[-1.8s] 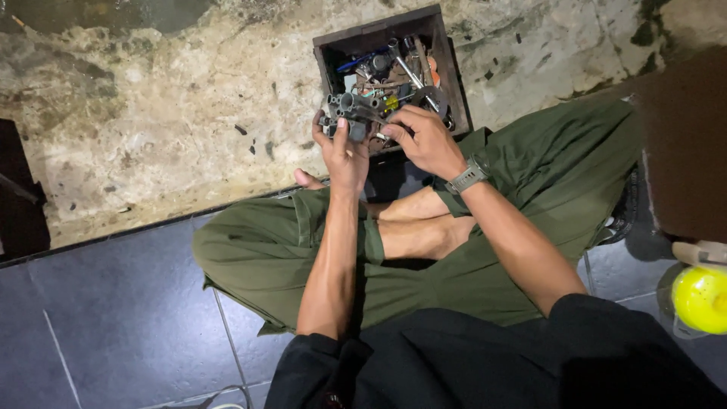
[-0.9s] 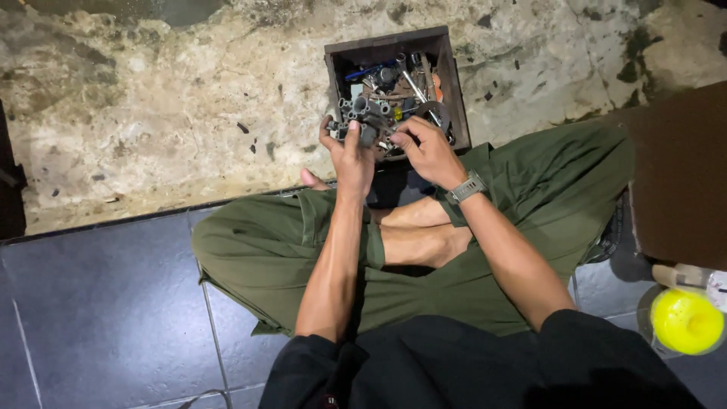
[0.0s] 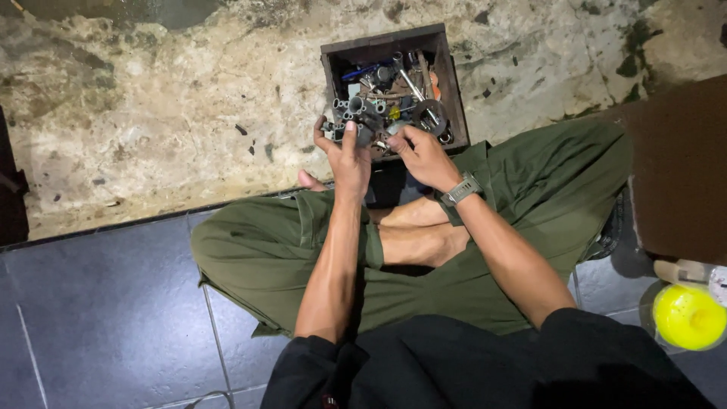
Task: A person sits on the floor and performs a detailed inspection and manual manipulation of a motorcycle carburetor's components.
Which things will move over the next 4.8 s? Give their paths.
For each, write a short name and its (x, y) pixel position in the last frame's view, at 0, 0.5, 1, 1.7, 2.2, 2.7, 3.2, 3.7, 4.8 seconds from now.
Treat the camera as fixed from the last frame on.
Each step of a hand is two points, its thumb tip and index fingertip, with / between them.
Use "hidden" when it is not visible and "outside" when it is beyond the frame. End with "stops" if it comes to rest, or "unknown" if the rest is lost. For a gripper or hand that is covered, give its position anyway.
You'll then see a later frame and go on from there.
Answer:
left hand: (350, 124)/(323, 117) (359, 125)/(326, 119) (355, 128)/(323, 122) (356, 125)/(321, 117) (366, 127)/(325, 115) stops

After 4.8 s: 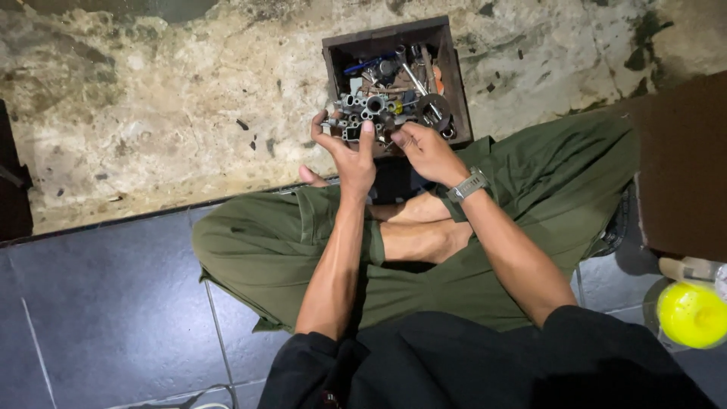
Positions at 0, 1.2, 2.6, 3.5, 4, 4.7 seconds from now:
left hand: (367, 124)/(320, 114) (364, 124)/(319, 114) (357, 122)/(322, 109) (357, 122)/(318, 103) (353, 118)/(317, 104) (349, 119)/(316, 108)

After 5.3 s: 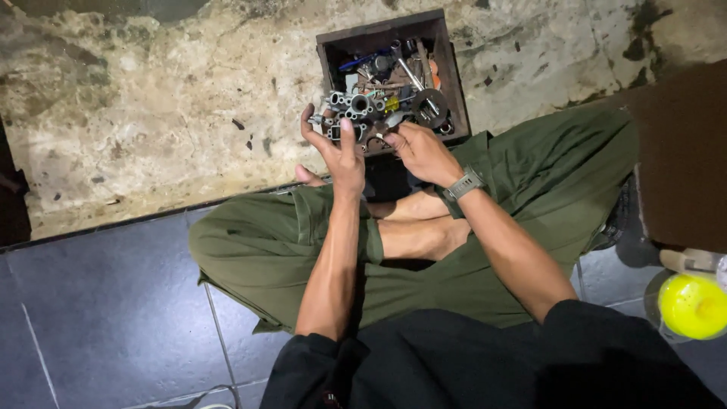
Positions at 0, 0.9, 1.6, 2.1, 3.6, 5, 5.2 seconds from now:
right hand: (391, 136)/(400, 150) (384, 135)/(390, 144) (389, 137)/(387, 138) (389, 135)/(388, 141) (385, 135)/(386, 143) (385, 137)/(385, 142) (385, 128)/(382, 138)

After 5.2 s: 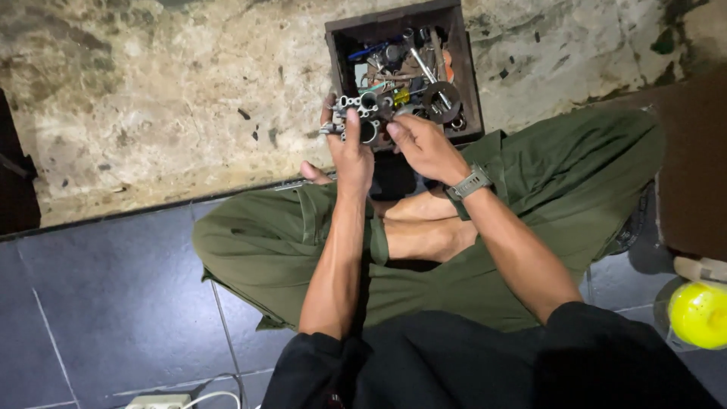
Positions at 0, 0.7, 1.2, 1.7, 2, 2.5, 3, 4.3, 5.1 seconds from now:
right hand: (394, 126)/(390, 136) (396, 126)/(397, 145) (400, 129)/(399, 146) (397, 124)/(395, 138) (396, 127)/(395, 141) (392, 135)/(397, 152) (393, 131)/(396, 146) (397, 136)/(396, 149) (397, 132)/(395, 142)

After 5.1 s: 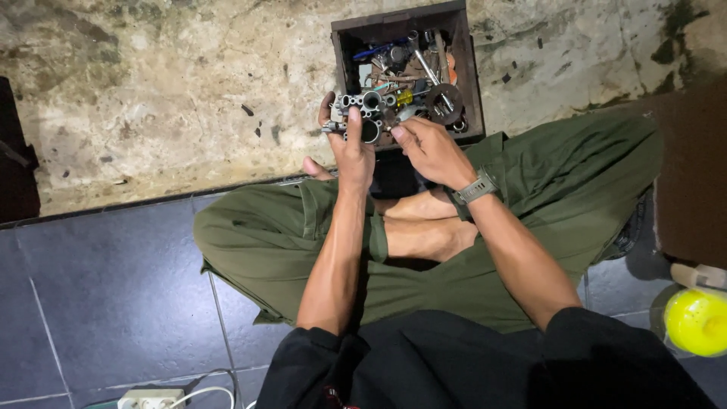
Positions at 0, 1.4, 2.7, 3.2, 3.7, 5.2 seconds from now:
left hand: (349, 113)/(327, 98) (343, 110)/(329, 95) (343, 112)/(327, 97) (347, 111)/(331, 94) (333, 112)/(331, 96) (338, 112)/(340, 94)

